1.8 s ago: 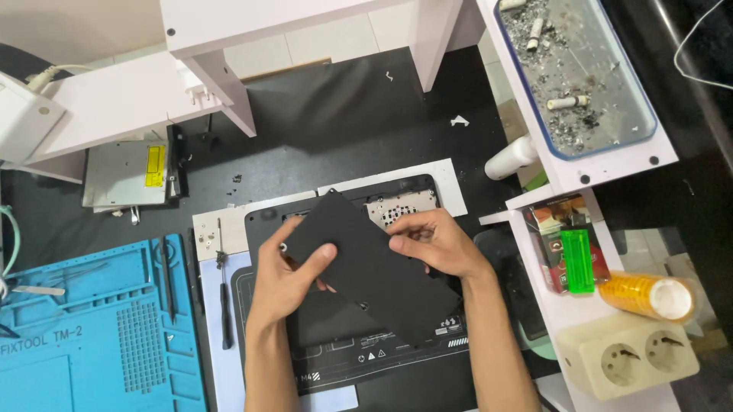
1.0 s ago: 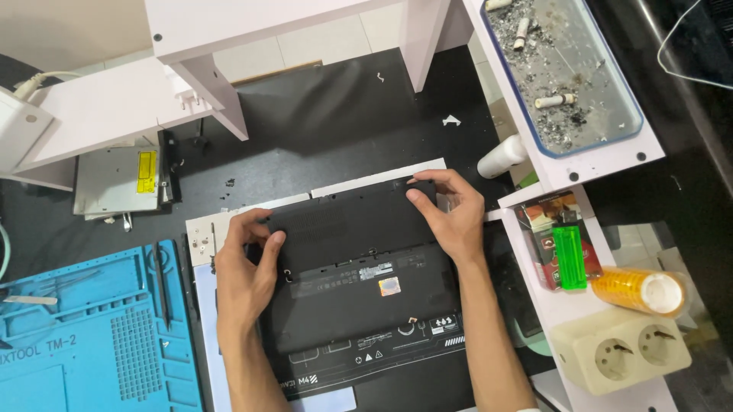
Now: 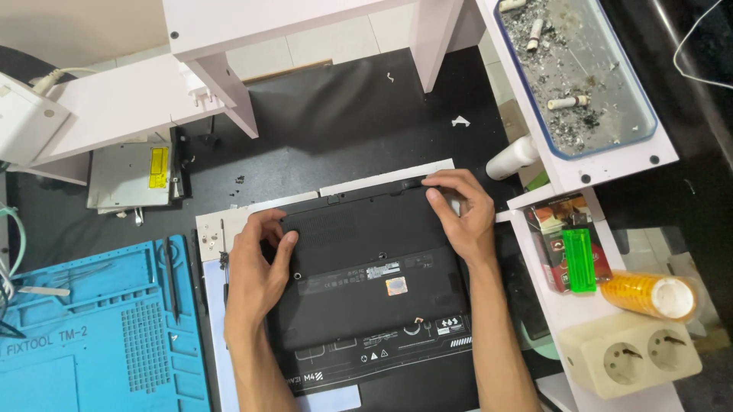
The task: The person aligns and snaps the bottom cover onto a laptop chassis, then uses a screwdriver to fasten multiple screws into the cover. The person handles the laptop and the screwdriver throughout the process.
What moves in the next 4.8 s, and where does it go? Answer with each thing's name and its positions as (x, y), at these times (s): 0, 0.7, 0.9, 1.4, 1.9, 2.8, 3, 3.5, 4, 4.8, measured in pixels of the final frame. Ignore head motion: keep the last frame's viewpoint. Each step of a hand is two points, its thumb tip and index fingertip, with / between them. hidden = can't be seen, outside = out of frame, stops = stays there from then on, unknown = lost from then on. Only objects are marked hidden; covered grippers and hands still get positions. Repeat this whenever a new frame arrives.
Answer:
left hand: (294, 235)/(282, 215) (299, 236)/(296, 213) (300, 248)/(296, 213) (301, 269)/(292, 218) (325, 276)/(295, 235) (372, 255)/(356, 211) (394, 254)/(380, 208) (405, 252)/(395, 206) (410, 254)/(402, 206) (432, 245)/(427, 196)

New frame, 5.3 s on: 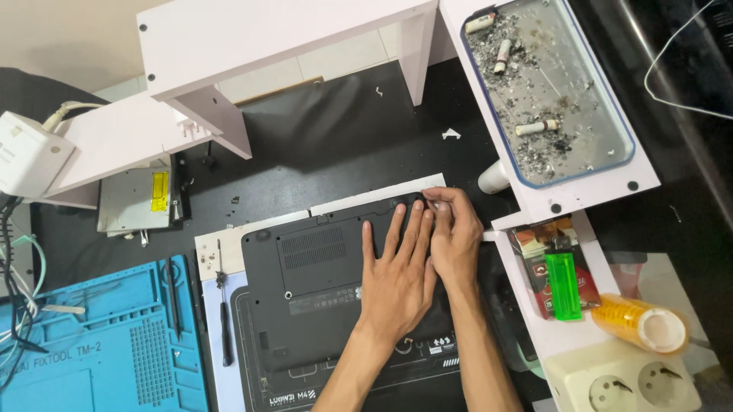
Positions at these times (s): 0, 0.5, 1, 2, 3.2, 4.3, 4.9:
black laptop bottom cover panel: (354, 250) (357, 248) (358, 249) (356, 249) (357, 253) (346, 233) (348, 237)
left hand: (432, 262)/(427, 212) (435, 261)/(427, 210) (436, 259)/(433, 206) (314, 279)/(292, 239) (299, 274)/(271, 242) (277, 249)/(265, 220) (281, 254)/(268, 223)
right hand: (444, 203)/(431, 194) (448, 204)/(433, 193) (448, 201)/(434, 191) (420, 203)/(417, 196) (423, 204)/(425, 198) (425, 212)/(425, 199) (419, 217)/(425, 204)

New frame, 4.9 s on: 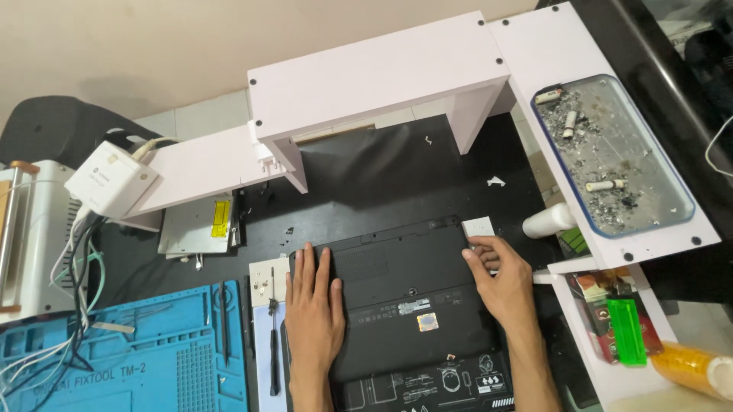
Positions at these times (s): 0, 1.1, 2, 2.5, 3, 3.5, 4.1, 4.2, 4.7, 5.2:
black-handled screwdriver: (274, 331) (274, 331) (296, 265) (352, 257) (368, 255) (366, 256) (371, 260) stops
left hand: (334, 281)/(323, 251) (274, 352)/(265, 348) (286, 291)/(287, 294) (335, 251)/(324, 263) (358, 260)/(348, 260) (353, 255)/(344, 259) (356, 252)/(345, 268) (355, 252)/(344, 268) (356, 255)/(346, 272) (360, 262)/(352, 264)
right hand: (466, 252)/(471, 240) (430, 288)/(437, 245) (437, 272)/(441, 241) (402, 252)/(399, 238) (405, 258)/(404, 244) (406, 256)/(404, 247) (406, 261)/(409, 252) (407, 263)/(409, 254) (407, 263)/(408, 253) (410, 257)/(413, 251)

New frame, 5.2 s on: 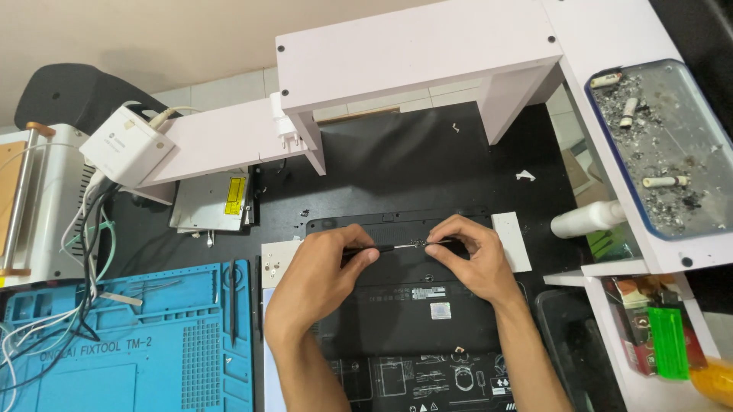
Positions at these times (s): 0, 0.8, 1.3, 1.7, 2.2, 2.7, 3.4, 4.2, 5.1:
black-handled screwdriver: (389, 248) (372, 232) (380, 236) (378, 236) (379, 236) (377, 235) (337, 254) (343, 218) (375, 227)
left hand: (376, 251)/(367, 252) (353, 239)/(347, 235) (361, 239)/(354, 235) (361, 241)/(356, 234) (366, 240)/(358, 231) (364, 233)/(353, 216) (314, 242)/(310, 213) (317, 209)/(317, 187) (358, 213)/(360, 190)
right hand: (427, 251)/(430, 244) (452, 225)/(451, 223) (450, 228)/(450, 224) (459, 221)/(453, 222) (458, 221)/(453, 220) (441, 235)/(440, 233) (413, 266)/(411, 237) (399, 274)/(397, 247) (414, 246)/(410, 240)

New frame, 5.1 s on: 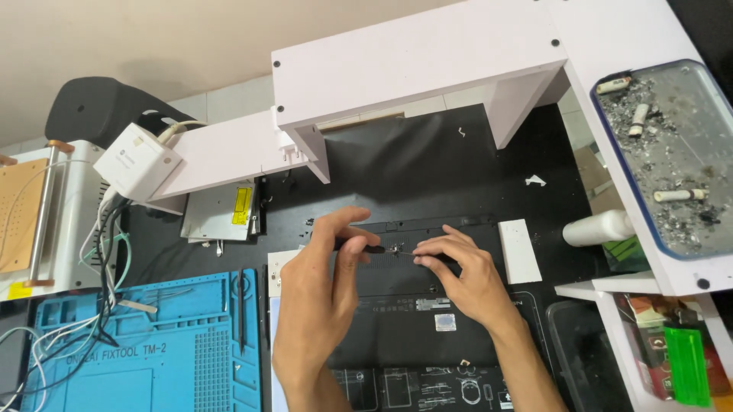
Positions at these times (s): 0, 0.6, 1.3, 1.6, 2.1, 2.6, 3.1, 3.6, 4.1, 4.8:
black-handled screwdriver: (377, 248) (359, 229) (382, 223) (392, 224) (409, 226) (422, 225) (444, 223) stops
left hand: (359, 235)/(361, 210) (333, 224)/(331, 206) (355, 219)/(357, 219) (372, 221)/(372, 219) (394, 222)/(395, 215) (411, 223)/(404, 212) (422, 236)/(416, 218) (410, 240)/(417, 208) (409, 244)/(417, 212) (410, 248)/(412, 230)
right hand: (422, 259)/(417, 253) (424, 259)/(426, 226) (433, 251)/(442, 224) stops

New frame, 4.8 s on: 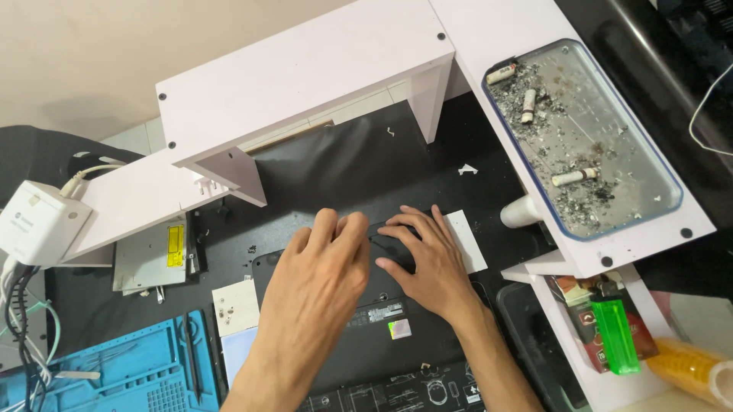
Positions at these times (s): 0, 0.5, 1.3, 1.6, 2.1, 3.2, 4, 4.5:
black-handled screwdriver: (370, 240) (317, 248) (340, 264) (344, 263) (316, 267) (366, 257) (401, 273) (456, 278)
left hand: (339, 268)/(338, 249) (302, 257)/(293, 254) (319, 262)/(312, 267) (323, 263)/(317, 267) (289, 272)/(286, 271) (348, 270)/(335, 256) (419, 278)/(409, 248) (462, 285)/(449, 270)
right hand: (380, 263)/(383, 231) (381, 264)/(384, 232) (383, 261)/(385, 250) (390, 257)/(392, 254) (419, 234)/(408, 245) (440, 223)/(433, 222) (478, 208)/(442, 210) (485, 201)/(441, 209)

